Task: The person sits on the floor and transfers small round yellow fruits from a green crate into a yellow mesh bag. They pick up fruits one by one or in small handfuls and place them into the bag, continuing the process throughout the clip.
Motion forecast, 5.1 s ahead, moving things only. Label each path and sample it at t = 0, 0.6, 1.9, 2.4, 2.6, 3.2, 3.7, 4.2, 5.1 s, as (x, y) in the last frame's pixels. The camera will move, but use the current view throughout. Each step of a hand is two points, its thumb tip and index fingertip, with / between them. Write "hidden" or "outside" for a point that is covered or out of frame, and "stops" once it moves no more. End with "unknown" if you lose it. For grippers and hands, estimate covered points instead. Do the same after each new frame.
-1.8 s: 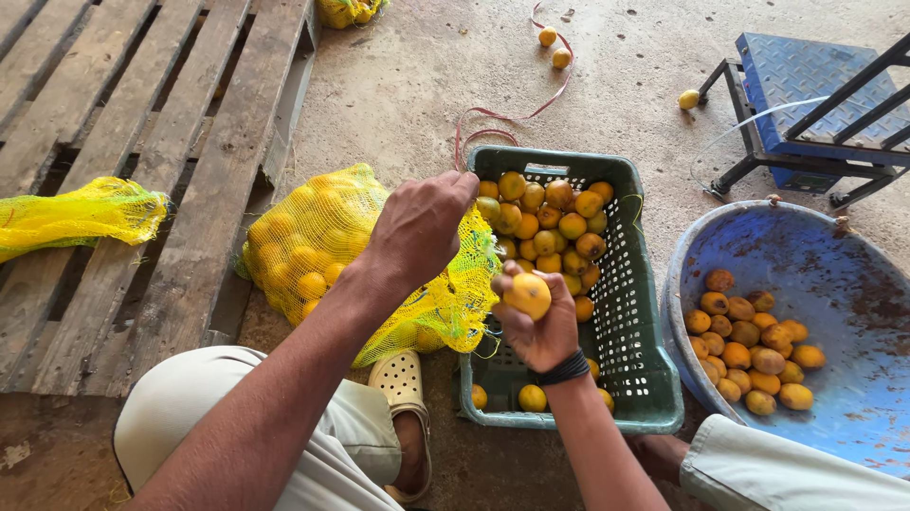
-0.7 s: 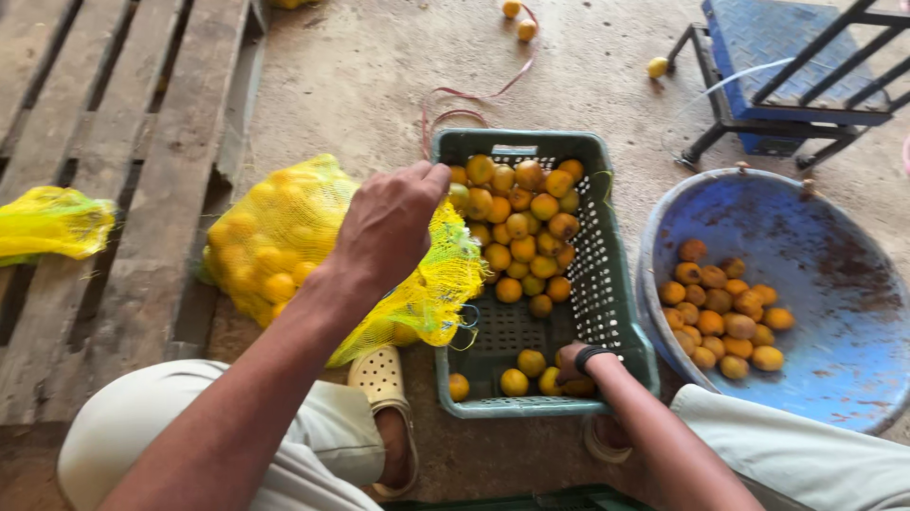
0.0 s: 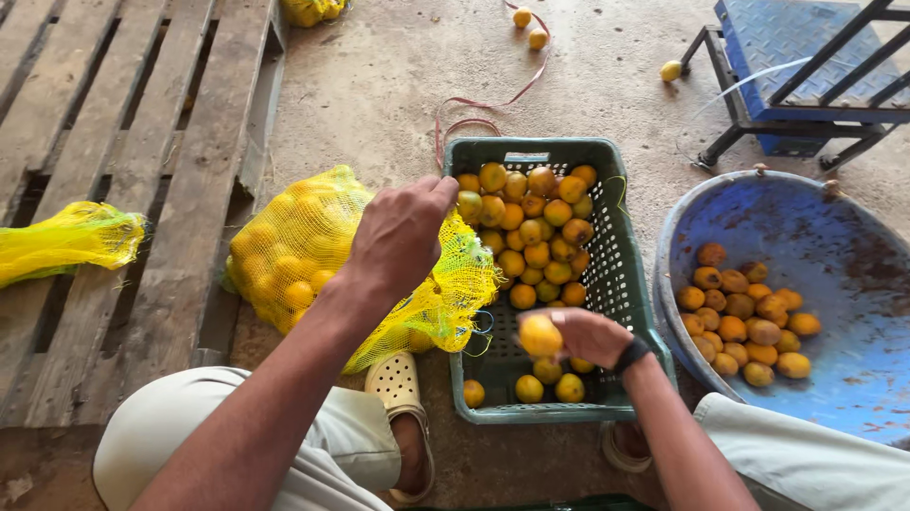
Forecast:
yellow mesh bag of fruit: (324, 258) (320, 256) (320, 263) (316, 253) (321, 240) (325, 245) (322, 259) stops
round yellow fruit: (540, 335) (491, 299) hidden hidden hidden hidden hidden hidden hidden
round yellow-orange fruit: (472, 393) (472, 393) (472, 393) (476, 396) (476, 397) (507, 266) (509, 272) (498, 288) (450, 250)
right hand: (557, 317)/(525, 320) (492, 293)/(476, 289) (524, 301)/(507, 329) (462, 405)/(460, 393) (482, 415)/(480, 398) (520, 289)/(513, 255) (515, 274)/(503, 247) (500, 278)/(480, 266) (469, 248)/(452, 243)

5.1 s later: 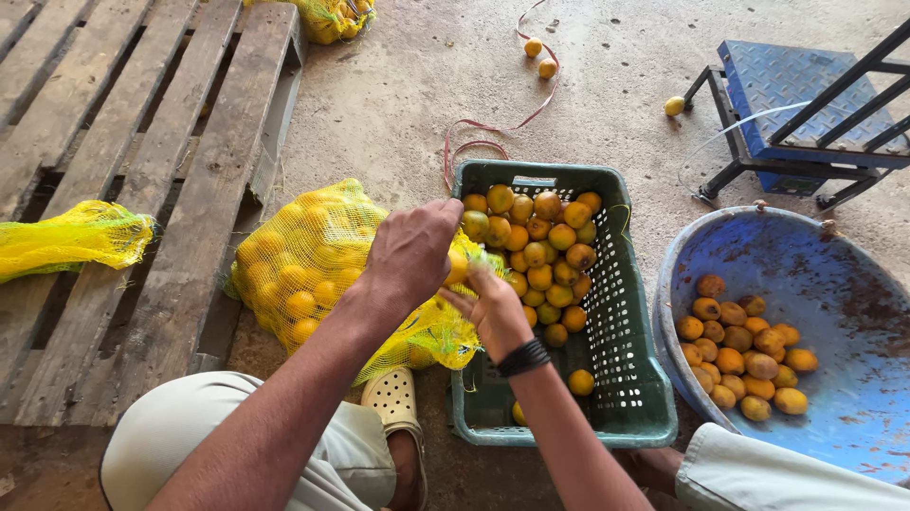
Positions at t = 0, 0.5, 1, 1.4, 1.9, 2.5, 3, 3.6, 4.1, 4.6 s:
yellow fruit with brown patch: (519, 413) (519, 413) (519, 413) (525, 407) (553, 320) (574, 346) (536, 347) (523, 351) (540, 345) (558, 337)
round yellow fruit: (544, 390) (544, 390) (549, 364) (555, 340) (563, 303) (551, 292) (518, 300) (513, 309) (527, 303) (548, 287)
left hand: (430, 232)/(445, 223) (430, 231)/(445, 225) (438, 236)/(451, 234) (441, 239)/(454, 232) (438, 242)/(448, 237) (431, 242)/(439, 238) stops
right hand: (474, 265)/(457, 260) (524, 327)/(522, 327) (536, 429)/(517, 398) (520, 428)/(534, 399) (582, 302)/(548, 304) (572, 277)/(526, 270) (535, 284)/(507, 282) (521, 293)/(505, 294) (542, 289)/(524, 288) (570, 282)/(551, 261)

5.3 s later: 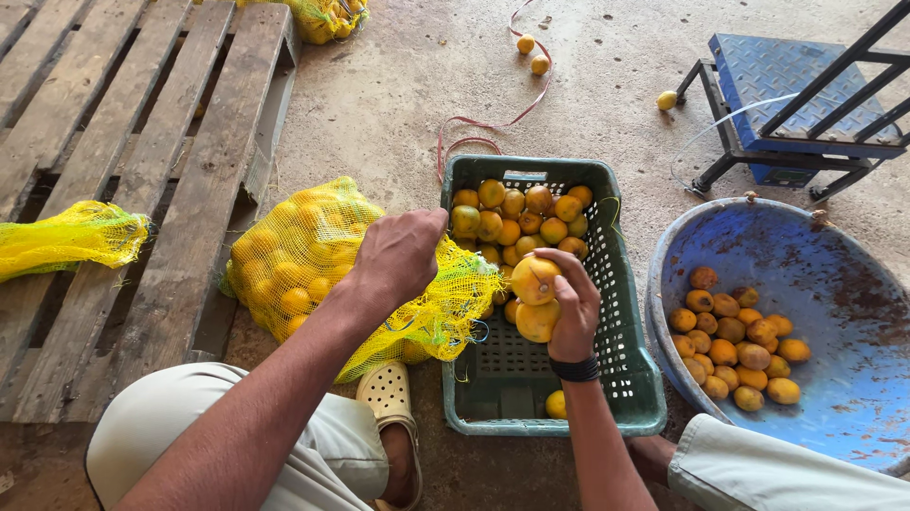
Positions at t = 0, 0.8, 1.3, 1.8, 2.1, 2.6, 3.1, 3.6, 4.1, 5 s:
yellow mesh bag of fruit: (321, 270) (315, 273) (312, 272) (311, 274) (313, 274) (317, 272) (327, 269) (330, 254) (320, 247) (318, 273)
yellow fruit with brown patch: (537, 319) (485, 298) (497, 282) (501, 283) (495, 294) (461, 296) hidden hidden hidden hidden
round yellow-green fruit: (557, 405) (557, 405) (557, 405) (557, 405) (557, 405) (557, 405) (557, 405) (565, 401) (530, 326) (559, 316)
round yellow-orange fruit: (577, 374) (577, 374) (577, 374) (577, 374) (577, 374) (577, 374) hidden hidden hidden (559, 275)
left hand: (420, 238)/(427, 237) (416, 233)/(428, 231) (400, 221)/(409, 225) (401, 224)/(410, 227) (403, 226)/(412, 226) (406, 229)/(414, 227) (404, 221)/(413, 225) (412, 228)/(420, 226) (417, 236)/(427, 230) (397, 240)/(407, 235)
right hand: (559, 282)/(539, 255) (513, 281)/(484, 270) (525, 269)/(490, 273) (516, 276)/(482, 266) (511, 278)/(474, 283) (466, 288)/(453, 277) (531, 276)/(519, 273) (564, 424)/(570, 395) (535, 327)/(536, 332) (573, 281)/(557, 255)

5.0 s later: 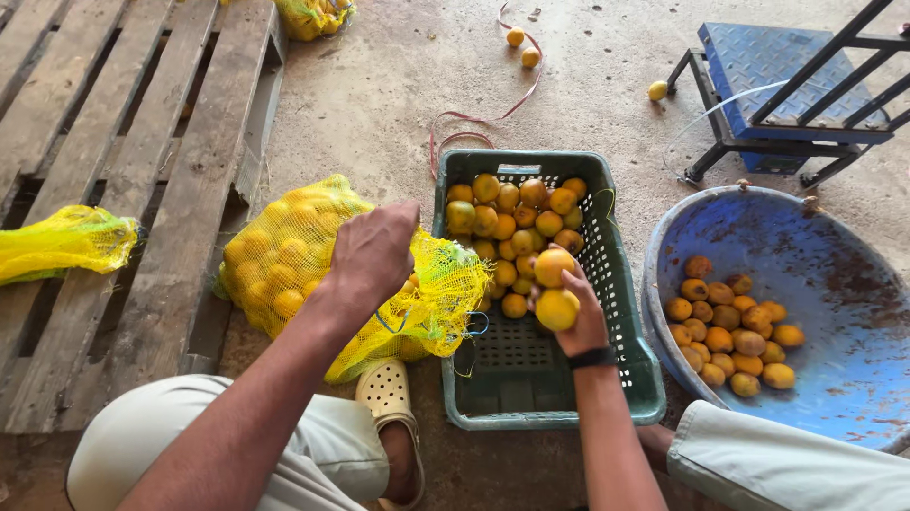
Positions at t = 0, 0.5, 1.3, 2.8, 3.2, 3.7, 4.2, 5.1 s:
yellow mesh bag of fruit: (313, 270) (314, 266) (316, 267) (336, 287) (344, 282) (334, 232) (308, 275) (330, 271)
round yellow-green fruit: (557, 308) (547, 312) (476, 295) hidden hidden hidden hidden hidden
left hand: (392, 234)/(402, 229) (418, 224)/(428, 220) (414, 227)/(422, 222) (363, 179)/(374, 188) (289, 120)/(303, 125) (239, 82)/(254, 105) (377, 210)/(377, 202) (387, 182)/(374, 187)
right hand: (569, 273)/(553, 246) (549, 272)/(545, 247) (510, 264)/(471, 273) (415, 308)/(432, 272) (416, 253)/(428, 260) (454, 138)/(445, 136) (482, 199)/(503, 164) (462, 304)/(459, 294)

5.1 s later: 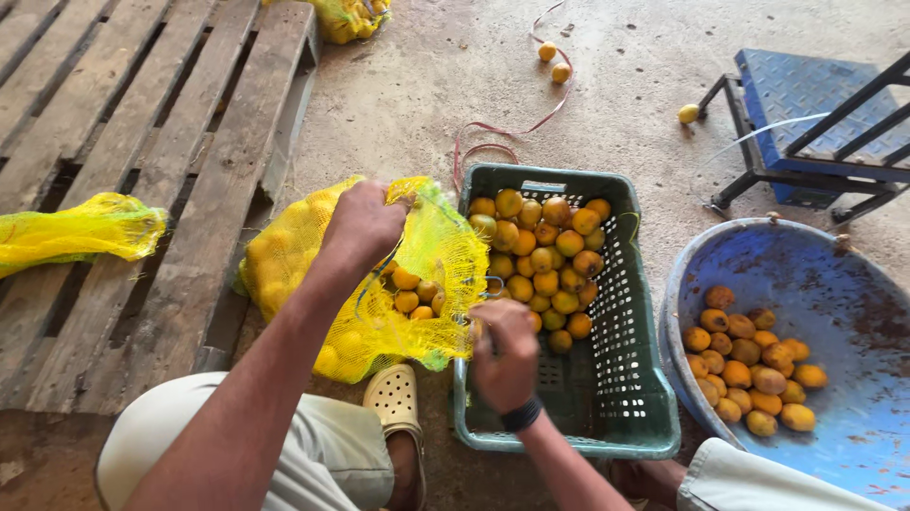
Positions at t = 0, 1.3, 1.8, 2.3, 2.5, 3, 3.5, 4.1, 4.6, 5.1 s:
yellow mesh bag of fruit: (348, 284) (344, 273) (335, 277) (336, 265) (339, 260) (342, 249) (337, 259) (351, 237) stops
round yellow-green fruit: hidden (535, 309) (515, 300) (426, 290) hidden hidden hidden hidden hidden hidden
brownish orange fruit: (587, 263) (587, 263) (587, 263) (587, 263) (587, 263) (582, 268) (577, 290) (747, 349) (786, 397) (786, 397)
left hand: (412, 199)/(398, 203) (426, 208)/(426, 201) (417, 217)/(419, 208) (430, 216)/(434, 209) (427, 214)/(435, 203) (433, 210)/(439, 196) (432, 206)/(438, 188) (431, 197)/(441, 189) (441, 196)/(441, 198) (448, 201)/(449, 199)
right hand: (478, 327)/(476, 317) (539, 301)/(511, 288) (537, 284)/(493, 281) (481, 298)/(453, 291) (538, 281)/(527, 274) (574, 280)/(589, 261) (588, 287)/(581, 283) (744, 316)/(692, 280) (542, 306)/(543, 275) (562, 254)/(547, 251)

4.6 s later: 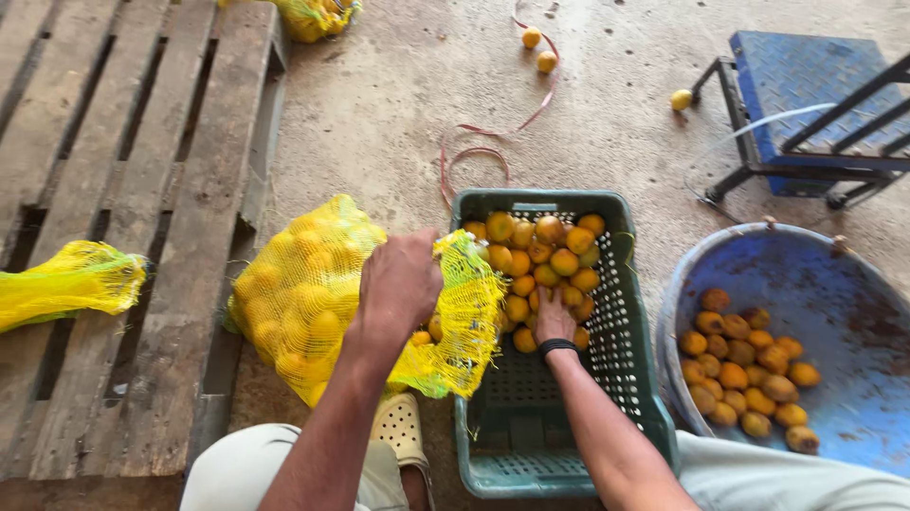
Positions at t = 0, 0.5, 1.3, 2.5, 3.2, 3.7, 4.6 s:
yellow fruit with dark spot: hidden (543, 287) (641, 322) (700, 321) stops
round yellow fruit: hidden hidden hidden (527, 294) (549, 327) (519, 340) hidden
left hand: (428, 256)/(428, 254) (436, 260)/(437, 254) (432, 263)/(442, 252) (445, 264)/(445, 260) (448, 259)/(447, 255) (447, 261)/(449, 260) (392, 239)/(394, 240)
right hand: (539, 320)/(538, 288) (559, 281)/(542, 274) (648, 317)/(636, 303) (537, 306)/(536, 282) (579, 324)/(534, 307) (533, 325)/(504, 334) (478, 323)/(476, 296)

